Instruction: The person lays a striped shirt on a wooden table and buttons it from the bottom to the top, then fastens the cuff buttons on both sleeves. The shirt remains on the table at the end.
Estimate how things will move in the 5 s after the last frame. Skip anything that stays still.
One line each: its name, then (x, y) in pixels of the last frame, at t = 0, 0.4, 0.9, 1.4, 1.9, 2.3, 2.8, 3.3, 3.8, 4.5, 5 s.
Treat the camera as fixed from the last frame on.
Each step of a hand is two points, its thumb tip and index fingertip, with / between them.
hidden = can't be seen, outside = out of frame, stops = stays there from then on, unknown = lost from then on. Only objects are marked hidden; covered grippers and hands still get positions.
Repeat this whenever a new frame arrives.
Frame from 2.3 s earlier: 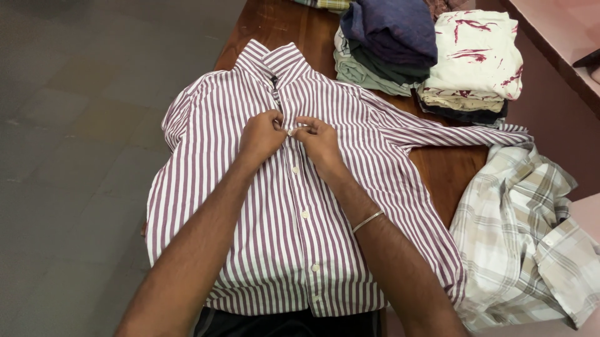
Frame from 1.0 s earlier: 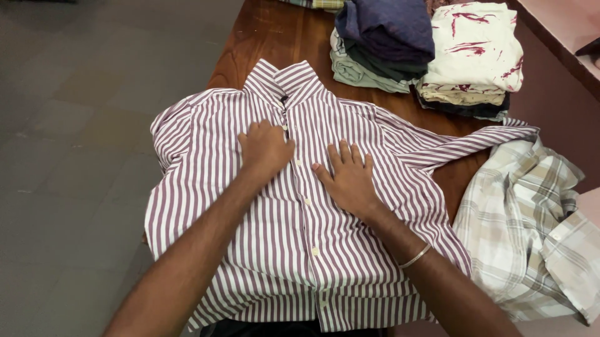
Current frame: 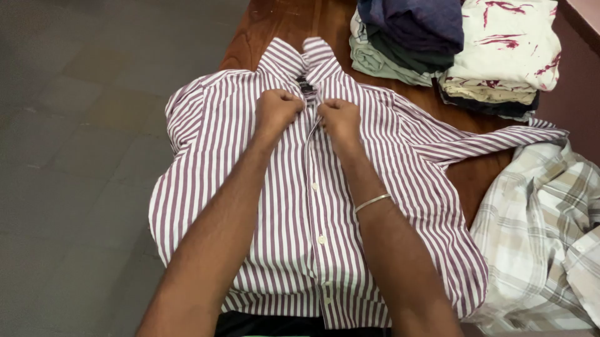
left hand: (301, 104)/(299, 105) (300, 102)/(302, 106) (299, 102)/(300, 106) (304, 103)/(299, 110) (297, 103)/(297, 111) (301, 103)/(303, 106) (299, 104)/(296, 104) (297, 102)/(298, 104) (298, 105)/(295, 106) (294, 105)/(293, 94) (295, 110)/(286, 92)
right hand: (320, 107)/(320, 102) (316, 105)/(319, 96) (314, 104)/(311, 96) (315, 105)/(319, 88) (311, 106)/(317, 90) (310, 108)/(317, 86) (307, 109)/(314, 86) (309, 107)/(313, 94) (305, 110)/(306, 98) (308, 109)/(311, 100) (312, 119)/(323, 100)

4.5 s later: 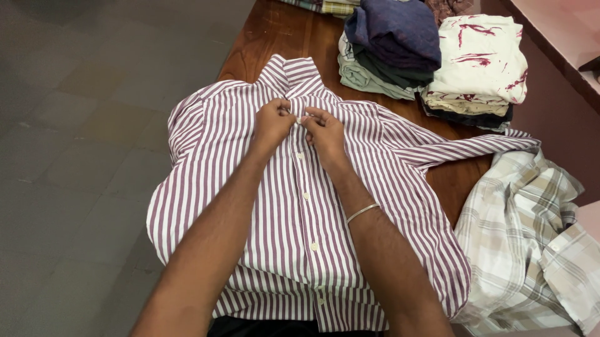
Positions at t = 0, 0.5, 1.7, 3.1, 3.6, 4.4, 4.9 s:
maroon and white striped shirt: (307, 196) (308, 196) (308, 211) (304, 211) (303, 209) (306, 209) (307, 209)
left hand: (290, 116)/(289, 106) (291, 121)/(282, 104) (307, 142)/(315, 137) (297, 111)/(299, 110) (297, 114)/(299, 110) (305, 121)/(305, 116) (309, 114)/(308, 112)
right hand: (303, 120)/(305, 111) (307, 129)/(317, 112) (315, 112)/(336, 111) (322, 115)/(313, 122) (319, 96)/(318, 87) (311, 112)/(316, 99) (313, 110)/(314, 100)

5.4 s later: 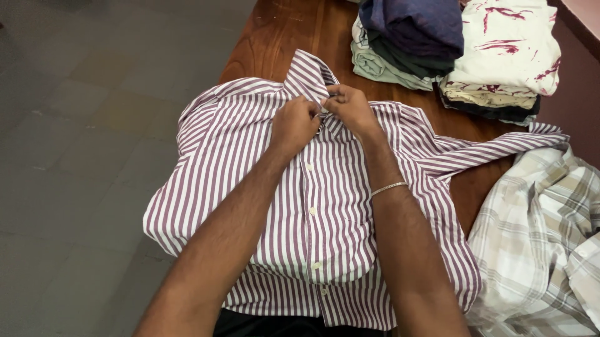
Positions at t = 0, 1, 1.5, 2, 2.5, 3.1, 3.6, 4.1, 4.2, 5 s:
left hand: (318, 119)/(315, 116) (321, 108)/(321, 105) (320, 106)/(319, 103) (316, 107)/(312, 104) (315, 103)/(312, 107) (313, 109)/(311, 109) (310, 107)/(308, 105) (319, 106)/(313, 108) (318, 106)/(312, 108) (292, 89)/(284, 80)
right hand: (323, 103)/(326, 90) (326, 104)/(326, 99) (327, 102)/(325, 99) (321, 109)/(318, 98) (319, 107)/(322, 94) (323, 109)/(322, 101) (324, 108)/(326, 104) (326, 101)/(328, 95) (326, 101)/(328, 95) (316, 113)/(321, 105)

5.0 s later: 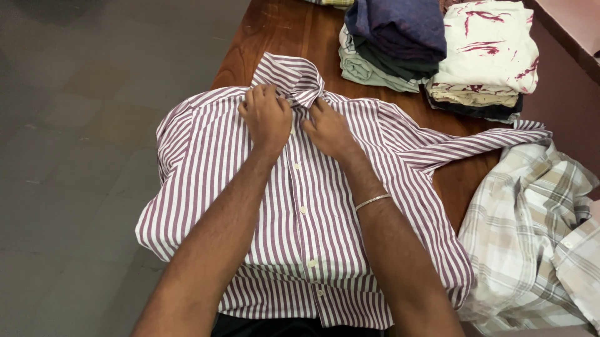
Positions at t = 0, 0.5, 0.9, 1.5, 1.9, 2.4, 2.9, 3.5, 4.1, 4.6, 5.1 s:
maroon and white striped shirt: (303, 204) (303, 204) (303, 202) (292, 189) (287, 188) (288, 183) (294, 179) (294, 182) (297, 181) (293, 185) (297, 186)
left hand: (282, 97)/(275, 88) (301, 112)/(291, 89) (297, 110)/(279, 93) (306, 97)/(286, 78) (304, 94)/(286, 76) (306, 95)/(286, 73) (304, 89)/(285, 59) (392, 154)/(373, 164) (341, 108)/(337, 124) (304, 153)/(301, 157) (264, 173)/(272, 175)
right hand: (306, 119)/(311, 111) (318, 115)/(316, 82) (303, 130)/(302, 107) (494, 132)/(507, 138) (503, 136)/(517, 137) (500, 114)/(510, 105) (349, 199)/(333, 176) (421, 172)/(410, 147) (393, 187)/(423, 144) (419, 168)/(413, 154) (418, 160)/(404, 145)

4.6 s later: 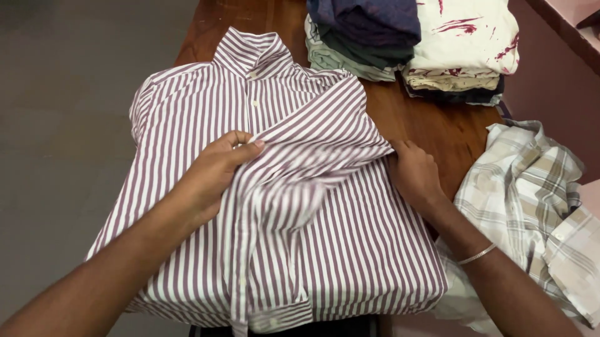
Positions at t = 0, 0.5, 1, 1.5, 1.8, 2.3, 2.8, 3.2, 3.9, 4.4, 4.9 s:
maroon and white striped shirt: (263, 185) (267, 186) (275, 185) (270, 187) (264, 177) (274, 165) (271, 154) (283, 152) (289, 146) (268, 155) (270, 152)
left hand: (267, 153)/(267, 157) (225, 178)/(237, 178) (221, 228)/(221, 215) (211, 244)/(214, 217) (196, 258)/(201, 211) (276, 152)/(274, 128) (279, 133)/(277, 113) (283, 110)/(279, 92) (241, 158)/(244, 140) (172, 243)/(172, 220) (166, 228)/(161, 218)
right hand: (397, 156)/(391, 141) (396, 149)/(380, 133) (402, 161)/(387, 146) (326, 136)/(349, 119) (314, 118)/(340, 103) (315, 102)/(337, 88) (310, 110)/(329, 94) (304, 121)/(317, 103) (307, 110)/(317, 90) (201, 242)/(204, 236) (175, 260)/(181, 236)

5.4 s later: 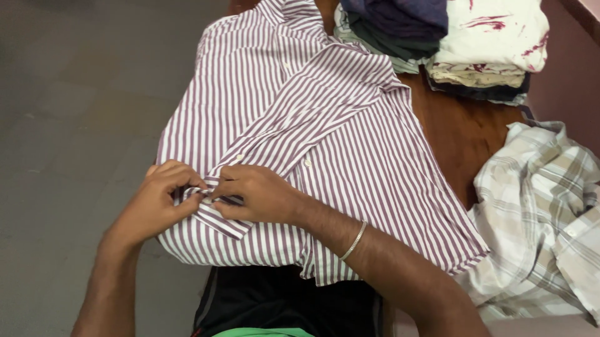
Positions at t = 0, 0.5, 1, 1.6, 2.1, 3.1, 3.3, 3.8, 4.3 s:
left hand: (198, 200)/(199, 191) (203, 200)/(206, 192) (207, 203)/(204, 196) (204, 210)/(206, 200) (206, 213)/(207, 202) (209, 207)/(207, 195) (210, 210)/(210, 197) (208, 208)/(207, 196) (209, 200)/(213, 192)

